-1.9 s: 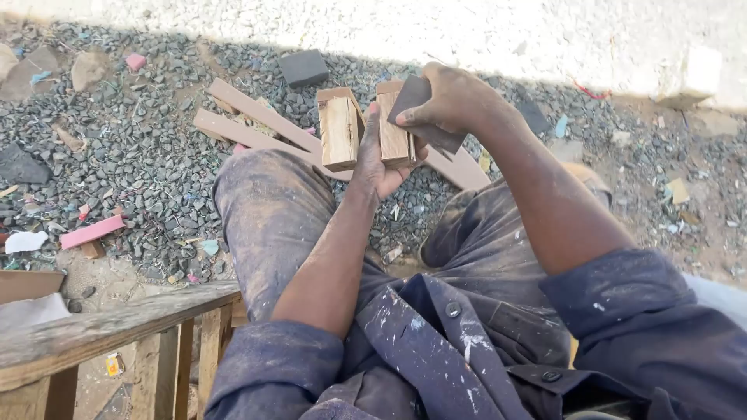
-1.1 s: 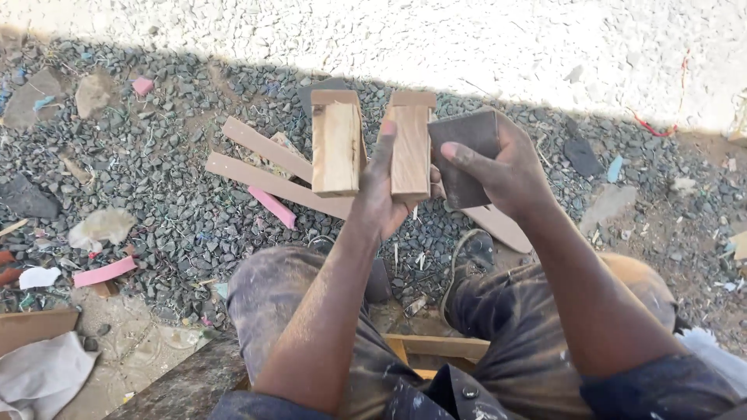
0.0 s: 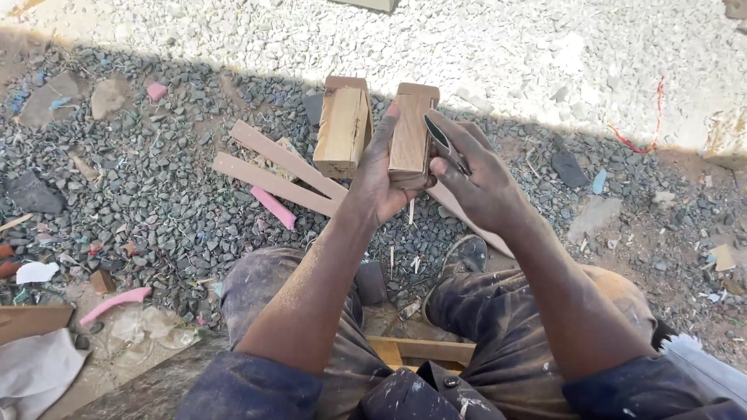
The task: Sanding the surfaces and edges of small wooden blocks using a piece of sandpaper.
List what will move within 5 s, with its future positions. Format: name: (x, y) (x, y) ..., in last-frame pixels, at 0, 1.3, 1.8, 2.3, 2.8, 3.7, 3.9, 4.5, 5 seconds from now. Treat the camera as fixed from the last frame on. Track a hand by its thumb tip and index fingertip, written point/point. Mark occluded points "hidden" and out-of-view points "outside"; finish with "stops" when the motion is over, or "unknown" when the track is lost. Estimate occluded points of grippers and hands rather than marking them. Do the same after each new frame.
forked wooden piece with two block ends: (406, 135) (412, 150) (420, 157) (425, 155) (420, 153) (424, 159) stops
folded dark sandpaper: (447, 145) (451, 162) (476, 150) (475, 136) (456, 159) (470, 139) (465, 155) (466, 150) (467, 157)
left hand: (397, 112)/(427, 124) (403, 119)/(433, 142) (413, 137)/(428, 141) (423, 134)/(437, 127) (414, 130)/(427, 146) (421, 137)/(429, 138) (419, 138)/(429, 139) (425, 142)/(422, 133) (423, 141)/(437, 148)
right hand: (434, 161)/(429, 111) (423, 168)/(451, 124) (451, 136)/(485, 122) (455, 115)/(478, 114) (423, 146)/(452, 143) (449, 122)/(474, 122) (443, 136)/(469, 135) (444, 137)/(471, 136) (441, 136)/(471, 128)

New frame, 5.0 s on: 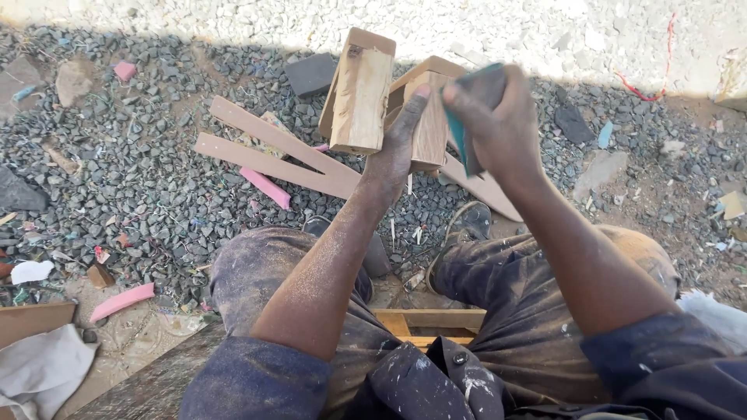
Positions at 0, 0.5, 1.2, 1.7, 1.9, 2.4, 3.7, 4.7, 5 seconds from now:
forked wooden piece with two block ends: (427, 120) (428, 116) (416, 118) (422, 113) (423, 121) (425, 129) (406, 129) (414, 121) (421, 124)
folded dark sandpaper: (476, 111) (477, 90) (452, 120) (446, 126) (458, 107) (452, 108) (450, 110) (456, 84) (469, 80)
left hand: (426, 93)/(441, 103) (424, 89)/(440, 96) (411, 88)/(441, 106) (414, 82)/(434, 100) (413, 90)/(433, 108) (415, 95)/(442, 118) (402, 103)/(430, 111) (407, 96)/(434, 112) (412, 100)/(439, 113)
right hand: (446, 87)/(480, 77) (449, 68)/(487, 74) (418, 118)/(461, 96) (409, 135)/(460, 91) (422, 108)/(476, 70) (427, 118)/(475, 67) (417, 114)/(456, 69) (412, 89)/(475, 59) (433, 89)/(488, 55)

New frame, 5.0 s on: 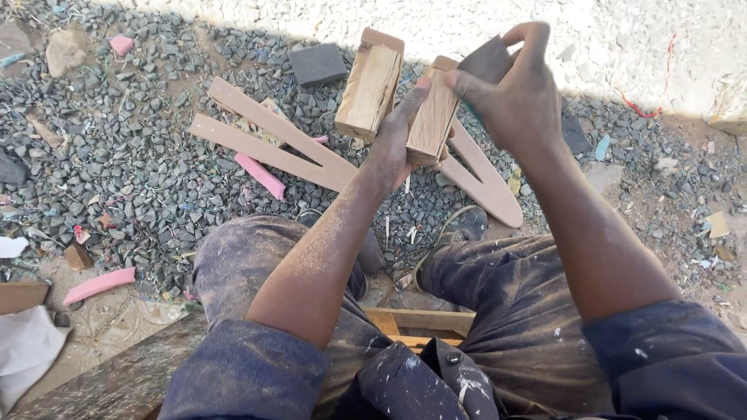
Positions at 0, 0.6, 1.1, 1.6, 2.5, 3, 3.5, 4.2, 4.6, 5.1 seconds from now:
forked wooden piece with two block ends: (430, 114) (434, 108) (434, 107) (430, 100) (441, 108) (443, 104) (438, 104) (431, 96) stops
folded dark sandpaper: (484, 70) (477, 67) (475, 75) (474, 93) (494, 71) (532, 74) (492, 120) (460, 110) (456, 115) (449, 143)
left hand: (423, 87)/(448, 106) (424, 82)/(443, 82) (423, 82)/(442, 82) (419, 76)/(435, 76) (433, 83)/(455, 97) (427, 82)/(453, 93) (429, 74)/(459, 96) (429, 54)/(438, 69) stops
right hand: (446, 76)/(505, 46) (446, 59)/(488, 59) (448, 74)/(487, 66) (443, 87)/(490, 73) (464, 56)/(515, 47) (510, 70)/(512, 29) (465, 106)/(479, 91) (439, 102)/(464, 68) (438, 108)/(464, 71) (429, 139)/(452, 96)

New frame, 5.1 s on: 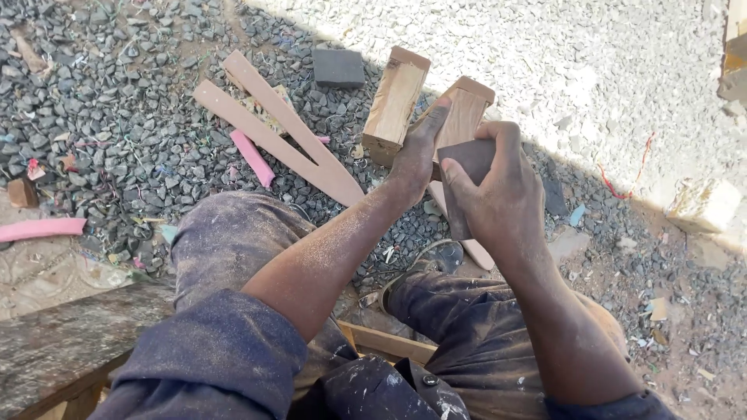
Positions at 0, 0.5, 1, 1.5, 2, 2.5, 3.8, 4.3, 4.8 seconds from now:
forked wooden piece with two block ends: (455, 123) (452, 120) (454, 135) (457, 136) (465, 136) (463, 146) (464, 145) (459, 142) (456, 137)
folded dark sandpaper: (466, 173) (469, 160) (488, 152) (492, 163) (487, 192) (508, 158) (516, 161) (498, 177) (490, 168)
left hand: (465, 88)/(462, 103) (461, 86)/(459, 104) (454, 104)/(445, 126) (458, 101)/(448, 123) (464, 97)/(451, 120) (472, 118)/(462, 138) (469, 112)/(458, 140) (469, 102)/(457, 136) (459, 99)/(454, 125)
right hand: (448, 164)/(479, 130) (451, 146)/(486, 120) (476, 127)/(508, 102) (471, 132)/(509, 114) (456, 166)/(482, 144) (484, 129)/(519, 112) (495, 130)/(528, 111) (479, 142)/(514, 126) (476, 125)/(513, 115)

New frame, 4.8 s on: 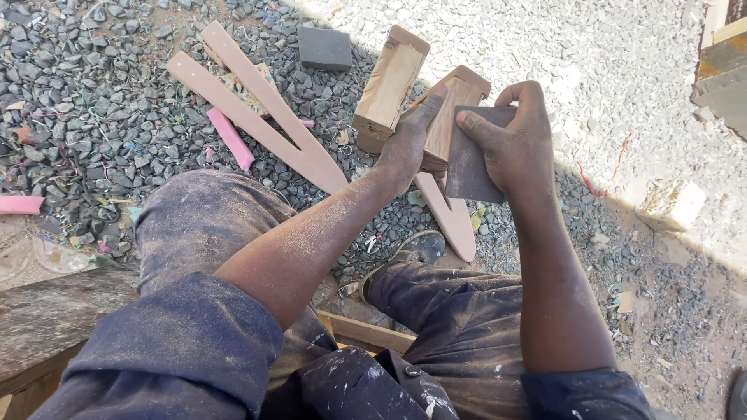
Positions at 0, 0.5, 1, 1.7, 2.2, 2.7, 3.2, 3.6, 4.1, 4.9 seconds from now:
folded dark sandpaper: (477, 154) (483, 156) (484, 171) (486, 146) (488, 147) (488, 149) (485, 149) (477, 146) (486, 157) (503, 135)
left hand: (450, 79)/(442, 109) (463, 82)/(450, 111) (467, 94)/(446, 117) (473, 95)/(456, 124) (469, 93)/(456, 123) (455, 100)/(463, 122) (456, 88)/(451, 120) (465, 78)/(448, 100) (450, 96)/(460, 122) (454, 91)/(460, 97)
right hand: (465, 109)/(503, 100) (465, 115)/(503, 108) (467, 135)/(502, 119) (487, 106)/(520, 90) (488, 110)/(520, 93) (481, 110)/(514, 102) (470, 108)/(504, 98) (467, 101)/(503, 93) (467, 122)/(499, 112) (498, 97)/(518, 90)

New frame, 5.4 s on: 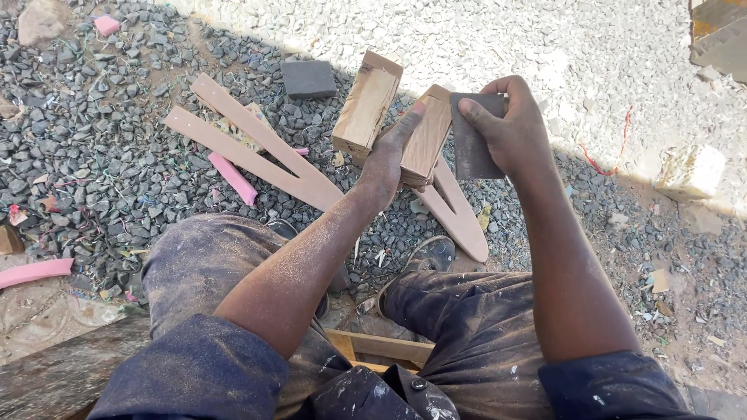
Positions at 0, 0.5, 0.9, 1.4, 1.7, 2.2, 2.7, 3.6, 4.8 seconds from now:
forked wooden piece with two block ends: (425, 135) (423, 137) (420, 140) (424, 126) (420, 136) (415, 127) (432, 157) (427, 132) (419, 127)
folded dark sandpaper: (477, 136) (467, 139) (459, 140) (438, 166) (454, 146) (444, 171) (462, 130) (500, 107) (485, 114)
left hand: (422, 103)/(431, 129) (419, 104)/(432, 129) (422, 109)/(427, 132) (416, 116)/(429, 128) (437, 138)/(446, 144) (417, 125)/(446, 134) (423, 118)/(462, 132) (420, 109)/(442, 133) (418, 110)/(438, 131)
right hand: (459, 102)/(484, 95) (443, 114)/(486, 94) (441, 120)/(488, 93) (432, 191)/(423, 146) (449, 181)/(439, 141) (441, 200)/(428, 160) (448, 169)/(445, 128) (481, 135)/(519, 64) (465, 110)/(492, 77)

